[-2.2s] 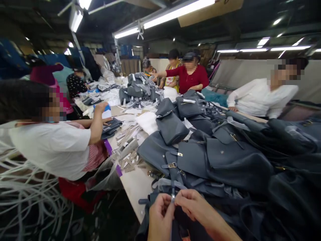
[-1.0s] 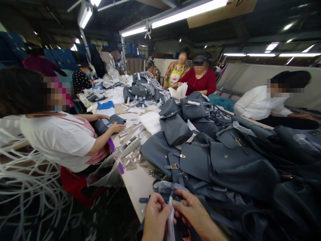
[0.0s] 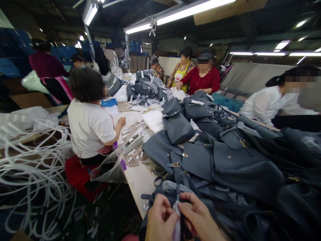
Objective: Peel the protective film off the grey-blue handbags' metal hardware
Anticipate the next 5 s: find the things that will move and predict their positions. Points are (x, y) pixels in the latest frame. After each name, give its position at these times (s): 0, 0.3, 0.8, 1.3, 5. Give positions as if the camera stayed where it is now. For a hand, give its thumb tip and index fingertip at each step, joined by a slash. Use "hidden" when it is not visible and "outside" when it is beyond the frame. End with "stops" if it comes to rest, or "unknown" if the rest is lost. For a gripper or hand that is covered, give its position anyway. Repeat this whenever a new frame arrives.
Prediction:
grey-blue handbag with plastic-wrapped strap: (180, 216) (180, 216) (181, 218) (181, 221) (126, 115)
left hand: (178, 213)/(169, 210) (176, 210)/(169, 207) (171, 201)/(170, 206) (168, 208)/(173, 216) unknown
right hand: (177, 201)/(179, 200) (177, 200)/(178, 198) (172, 208)/(174, 202) (169, 205)/(171, 203) (227, 166)/(225, 173)

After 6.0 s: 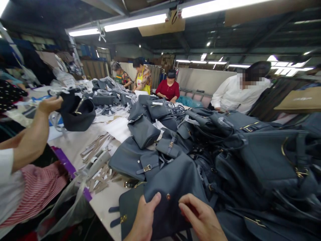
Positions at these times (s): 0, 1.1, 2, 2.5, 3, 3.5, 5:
grey-blue handbag with gold buckle: (173, 194) (172, 194) (171, 195) (175, 195) (178, 190) (180, 193) (181, 202)
left hand: (160, 191)/(158, 190) (159, 194)/(157, 191) (166, 210)/(166, 199) (171, 225)/(173, 213) unknown

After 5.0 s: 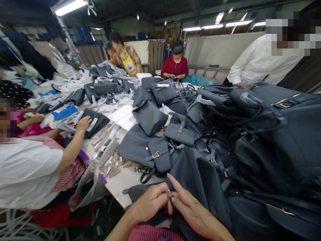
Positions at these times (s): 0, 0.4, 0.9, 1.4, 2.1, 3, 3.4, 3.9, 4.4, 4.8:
left hand: (171, 197)/(169, 203) (173, 193)/(170, 204) (165, 201)/(165, 207) (167, 203)/(168, 201) (169, 204)/(168, 201) (163, 207)/(169, 205) (164, 208)/(169, 206) (164, 208)/(169, 205) (165, 201)/(166, 203) (164, 198)/(167, 206)
right hand: (172, 196)/(169, 175) (172, 198)/(169, 177) (172, 200)/(166, 180) stops

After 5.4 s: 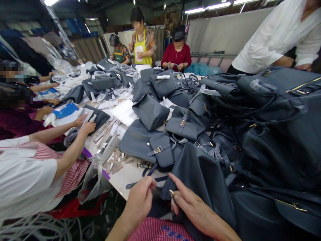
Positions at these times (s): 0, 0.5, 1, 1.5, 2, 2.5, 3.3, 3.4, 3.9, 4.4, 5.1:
grey-blue handbag with gold buckle: (200, 182) (199, 181) (191, 173) (185, 177) (203, 197) (199, 196) (199, 186) (200, 185) (203, 190) (201, 192) (198, 193)
left hand: (150, 189)/(156, 191) (165, 185)/(167, 197) (138, 203)/(134, 209) (150, 208)/(147, 204) (177, 228)/(179, 224) (166, 224)/(169, 223) (165, 214)/(158, 217) (163, 210)/(160, 215) (164, 215)/(167, 225) (172, 219)/(171, 224) (167, 223)/(163, 229)
right hand: (174, 192)/(169, 174) (174, 192)/(169, 171) (165, 165)/(157, 154) (184, 211)/(176, 205) (190, 190)/(176, 197) (184, 193)/(176, 189) (168, 193)/(160, 195) (167, 192)/(161, 197) (169, 198)/(161, 199) (172, 199)/(165, 210) (168, 203)/(158, 206)

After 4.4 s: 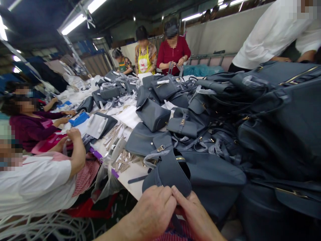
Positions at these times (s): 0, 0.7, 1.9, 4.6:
grey-blue handbag with gold buckle: (198, 181) (196, 182) (197, 181) (175, 177)
left hand: (173, 205)/(172, 210) (168, 209)/(165, 215) (172, 212)/(170, 215) (161, 182)/(164, 205)
right hand: (171, 187)/(167, 198) (168, 190)/(160, 195) (171, 191)/(167, 198) unknown

